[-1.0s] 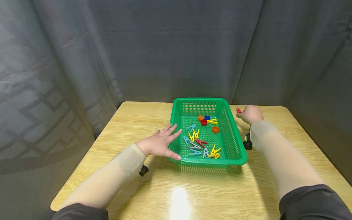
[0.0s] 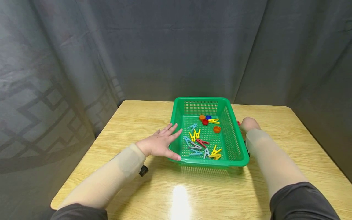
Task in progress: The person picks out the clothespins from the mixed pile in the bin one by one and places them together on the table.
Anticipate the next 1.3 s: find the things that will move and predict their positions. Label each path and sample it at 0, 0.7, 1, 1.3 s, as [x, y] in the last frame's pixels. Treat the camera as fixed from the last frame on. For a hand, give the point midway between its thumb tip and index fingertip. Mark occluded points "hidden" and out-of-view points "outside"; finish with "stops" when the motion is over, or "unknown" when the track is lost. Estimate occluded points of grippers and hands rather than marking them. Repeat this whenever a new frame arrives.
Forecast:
right hand: [244, 129] [251, 124] [251, 114] [242, 101]

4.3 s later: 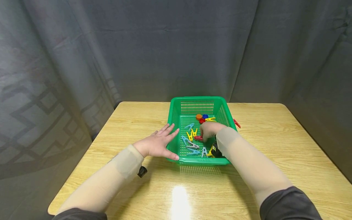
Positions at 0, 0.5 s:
red clothespin: [199, 139] [197, 131]
right hand: [206, 140] [203, 134]

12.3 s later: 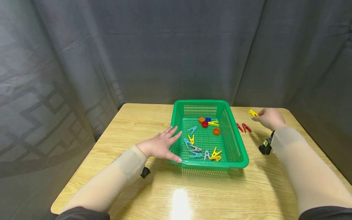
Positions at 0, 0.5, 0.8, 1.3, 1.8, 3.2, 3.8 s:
yellow clothespin: [254, 114] [255, 119] [254, 123] [253, 124] [253, 126] stops
right hand: [259, 119] [262, 124] [261, 127] [259, 129] [258, 131] [261, 116] [248, 101]

